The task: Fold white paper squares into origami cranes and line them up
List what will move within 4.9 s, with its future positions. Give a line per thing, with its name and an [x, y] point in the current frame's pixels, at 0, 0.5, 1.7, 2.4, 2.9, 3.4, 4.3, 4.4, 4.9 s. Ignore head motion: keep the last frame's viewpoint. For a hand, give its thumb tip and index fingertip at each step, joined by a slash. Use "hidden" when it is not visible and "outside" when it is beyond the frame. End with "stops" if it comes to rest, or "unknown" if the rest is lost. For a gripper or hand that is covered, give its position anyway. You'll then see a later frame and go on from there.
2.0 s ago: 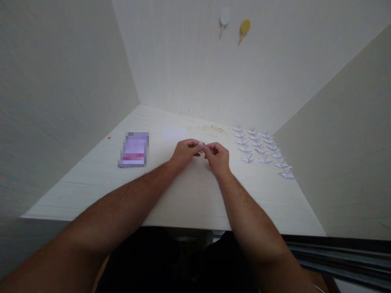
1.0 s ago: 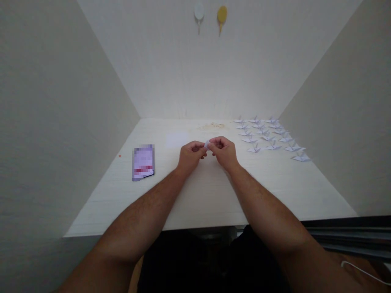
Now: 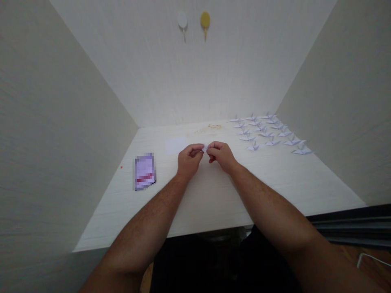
white origami crane: [205, 149] [204, 150] [204, 151] [203, 152] [203, 152] [204, 154] [204, 155] stops
left hand: [204, 152]/[203, 147] [204, 150]/[203, 150] [203, 151]/[200, 153] [203, 151]/[200, 152] [203, 151]/[201, 153] [206, 155]/[204, 159] [200, 152]/[200, 159] [200, 150]/[201, 156] [199, 149]/[200, 154]
right hand: [207, 151]/[208, 152] [206, 152]/[207, 153] [208, 153]/[209, 153] [204, 150]/[206, 153] [204, 154]/[207, 159] [202, 155]/[208, 160] [207, 158]/[209, 163] [209, 159]/[209, 163] [205, 166]/[210, 164]

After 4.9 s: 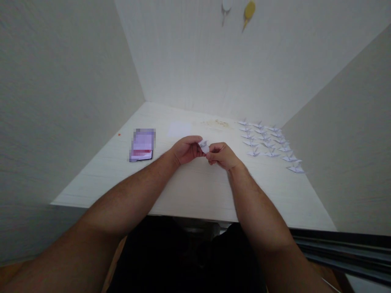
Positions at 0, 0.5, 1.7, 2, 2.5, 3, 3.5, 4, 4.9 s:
right hand: [205, 156]/[209, 157] [205, 147]/[207, 146] [209, 140]/[211, 141] [206, 143]/[207, 141] [207, 143]/[206, 143] [207, 143]/[207, 143] [205, 143]/[210, 139] [204, 143]/[207, 148] [206, 145]/[208, 149]

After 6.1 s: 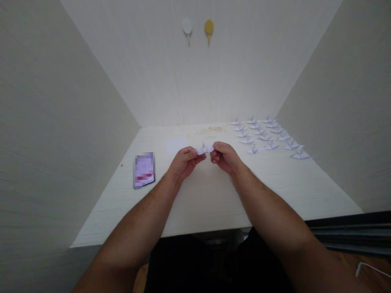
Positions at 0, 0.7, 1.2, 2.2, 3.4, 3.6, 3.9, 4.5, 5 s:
white origami crane: [204, 150] [204, 150] [204, 150] [198, 142] [218, 137] [253, 145] [275, 155] stops
left hand: [198, 152]/[195, 155] [195, 151]/[195, 154] [195, 151]/[196, 154] [190, 143]/[188, 146] [195, 146]/[194, 149] [196, 147]/[196, 150] [198, 148]/[197, 151] stops
right hand: [213, 144]/[216, 150] [215, 147]/[215, 152] [214, 146]/[215, 152] [212, 144]/[215, 148] [227, 137]/[227, 141] [263, 144]/[263, 147] [285, 157]/[283, 161] stops

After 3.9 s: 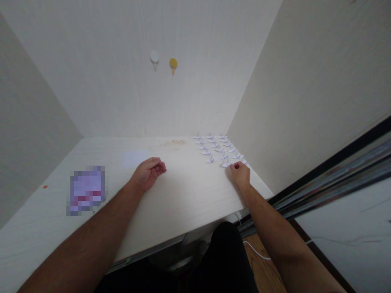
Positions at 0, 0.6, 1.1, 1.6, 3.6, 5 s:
white paper square: [135, 157] [135, 157] [135, 157] [135, 157] [135, 157] [156, 164]
left hand: [161, 160]/[160, 164] [163, 161]/[161, 164] [163, 161]/[161, 164] [163, 162]/[162, 164] [139, 162]/[138, 163] [156, 170]/[148, 158]

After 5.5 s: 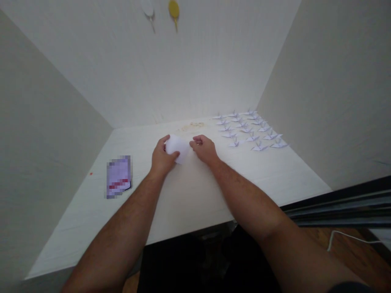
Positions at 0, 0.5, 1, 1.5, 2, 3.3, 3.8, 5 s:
white paper square: [177, 150] [181, 142] [181, 144] [181, 143] [175, 138] [183, 143] [185, 144] [184, 154]
left hand: [179, 153]/[169, 136] [181, 145]/[172, 138] [180, 143]/[180, 143] [180, 144]/[179, 144] [175, 142]/[174, 143] [174, 141]/[180, 142] [186, 147]/[184, 146] [188, 148]/[184, 150]
right hand: [190, 142]/[193, 141] [188, 142]/[192, 139] [191, 144]/[196, 147] [191, 143]/[197, 146] [195, 143]/[193, 132] [196, 139]/[199, 140] [194, 139]/[197, 137] [188, 146]/[192, 147]

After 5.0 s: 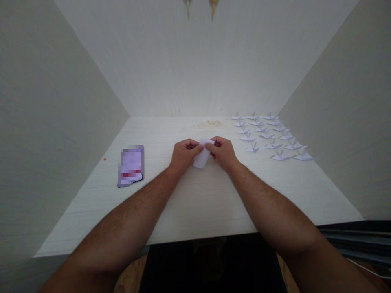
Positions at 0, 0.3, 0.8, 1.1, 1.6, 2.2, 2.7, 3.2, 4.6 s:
white paper square: [203, 153] [203, 153] [202, 153] [202, 153] [201, 153] [200, 152] [200, 149] [198, 146] [204, 150]
left hand: [204, 147]/[200, 148] [204, 147]/[200, 148] [204, 147]/[200, 149] [203, 145]/[199, 148] [202, 145]/[197, 148] [199, 143]/[195, 147] [198, 141]/[194, 146] [194, 139]/[191, 143] [201, 143]/[195, 147]
right hand: [205, 144]/[209, 146] [205, 144]/[209, 146] [204, 144]/[208, 146] [205, 144]/[210, 146] [207, 140]/[211, 147] [205, 143]/[208, 149] [201, 148]/[207, 154] [200, 151]/[205, 158] [205, 144]/[210, 154]

